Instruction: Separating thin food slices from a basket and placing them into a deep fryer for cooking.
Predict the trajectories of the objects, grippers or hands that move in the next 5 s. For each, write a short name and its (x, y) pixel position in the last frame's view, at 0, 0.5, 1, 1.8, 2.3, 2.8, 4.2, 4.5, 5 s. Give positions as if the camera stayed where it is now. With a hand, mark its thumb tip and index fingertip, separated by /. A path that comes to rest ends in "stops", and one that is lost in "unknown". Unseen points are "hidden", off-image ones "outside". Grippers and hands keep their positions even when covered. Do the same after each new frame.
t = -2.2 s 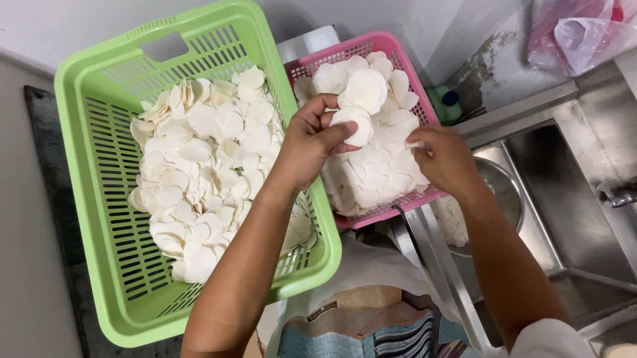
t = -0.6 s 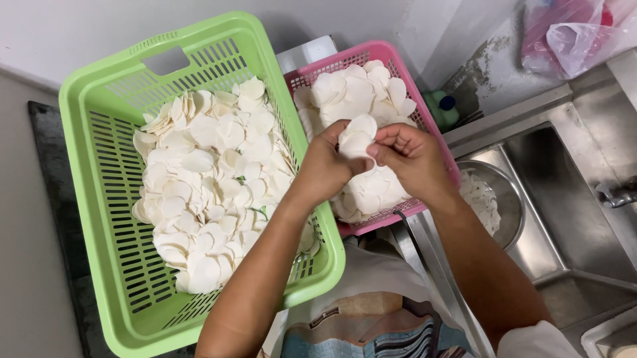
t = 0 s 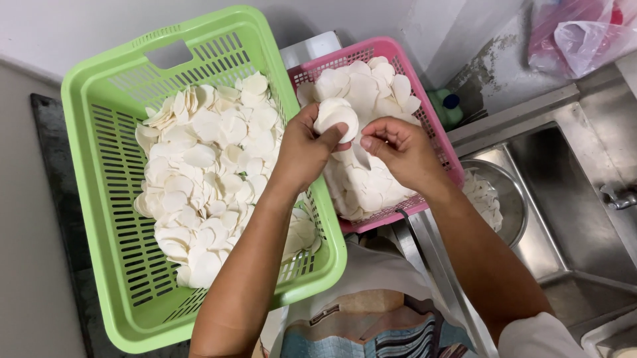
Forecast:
stack of thin white slices: (336, 120) (349, 134) (352, 140) (358, 146) (364, 142) (368, 150) (371, 153) (375, 153) (362, 158)
left hand: (345, 125)/(342, 111) (356, 144)/(354, 127) (363, 152)/(356, 134) (365, 158)/(355, 149) (370, 151)/(373, 142) (384, 170)/(374, 147) (376, 170)/(369, 155) (371, 160)/(366, 156) (350, 168)/(358, 162)
right hand: (363, 141)/(363, 133) (369, 140)/(365, 136) (371, 151)/(378, 146) (411, 160)/(415, 159) (416, 165)/(416, 157) (384, 157)/(384, 147) (378, 153)/(379, 143) (377, 153)/(381, 142) (429, 139)/(426, 137)

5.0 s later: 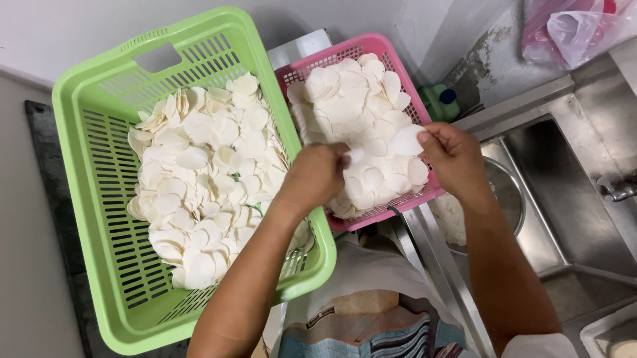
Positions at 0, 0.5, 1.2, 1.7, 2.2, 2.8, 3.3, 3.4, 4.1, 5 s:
stack of thin white slices: hidden hidden (293, 235) (272, 204) (257, 186) (323, 155) (354, 133) (355, 139) (344, 154) (346, 154)
left hand: (341, 166)/(350, 161) (261, 151)/(271, 137) (285, 246)/(289, 230) (263, 204)/(262, 198) (254, 203)/(252, 187) (313, 156)/(317, 136) (357, 133)/(354, 128) (359, 137)/(354, 132) (345, 138)/(343, 135) (352, 154)/(351, 133)
right hand: (420, 136)/(417, 134) (423, 163)/(422, 154) (413, 176)/(415, 161) (329, 196)/(326, 179) (272, 175)/(272, 166) (338, 144)/(346, 132) (366, 124)/(367, 116) (367, 119)/(367, 115) (363, 126)/(368, 113) (463, 170)/(470, 162)

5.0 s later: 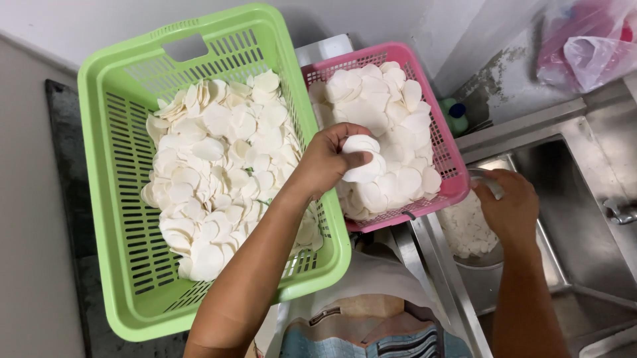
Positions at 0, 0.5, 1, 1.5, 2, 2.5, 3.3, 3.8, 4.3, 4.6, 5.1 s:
stack of thin white slices: (363, 158) (390, 170) (400, 181) (400, 168) (360, 149) (346, 139) (348, 144) (369, 149) (367, 165) (359, 158) hidden
left hand: (370, 158)/(370, 137) (397, 158)/(402, 148) (407, 172)/(413, 158) (407, 164)/(407, 143) (370, 148)/(369, 128) (351, 137)/(352, 117) (355, 144)/(351, 123) (370, 145)/(367, 144) (371, 153)/(374, 143) (361, 156)/(360, 143) (355, 146)/(360, 120)
right hand: (476, 182)/(482, 174) (408, 165)/(410, 154) (432, 170)/(433, 163) (414, 178)/(419, 169) (400, 166)/(399, 147) (395, 151)/(409, 139) (391, 139)/(384, 130) (385, 139)/(391, 124) (395, 105)/(394, 136) (375, 138)/(377, 133) (449, 161)/(448, 154)

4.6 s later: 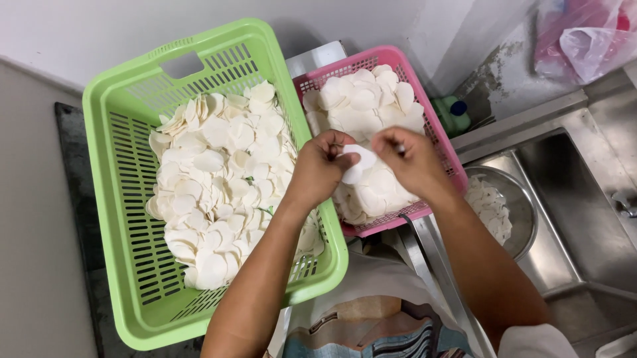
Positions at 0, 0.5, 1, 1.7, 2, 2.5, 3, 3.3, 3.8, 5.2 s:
stack of thin white slices: hidden hidden hidden hidden (290, 199) (360, 150) (348, 140) (360, 148) (357, 151) hidden
left hand: (358, 160)/(357, 147) (352, 151)/(355, 125) (258, 201)/(259, 191) (293, 233)/(290, 222) (290, 200)/(284, 200) (361, 152)/(357, 132) (353, 142)/(349, 130) (362, 146)/(364, 139) (361, 148)/(360, 139) (329, 158)/(325, 155)
right hand: (371, 142)/(373, 137) (447, 161)/(446, 154) (491, 177)/(500, 164) (425, 187)/(421, 181) (422, 181)/(418, 173) (378, 155)/(380, 160) (396, 148)/(398, 154) (376, 156)/(379, 144) (376, 170)/(377, 160) (481, 173)/(478, 168)

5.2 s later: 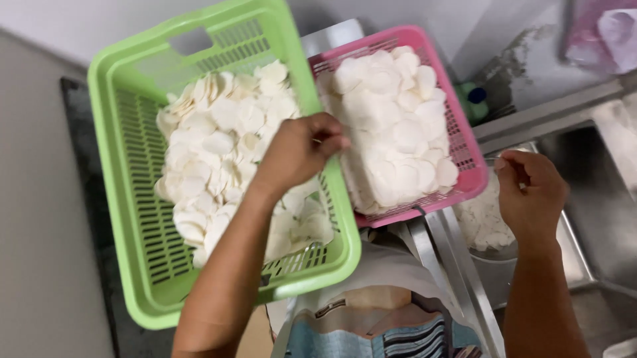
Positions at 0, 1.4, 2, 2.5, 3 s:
left hand: (344, 143)/(339, 140) (256, 201)/(257, 179) (190, 259)/(196, 265) outside outside
right hand: (503, 163)/(501, 158) (326, 192)/(329, 181) (267, 250)/(260, 245) outside outside

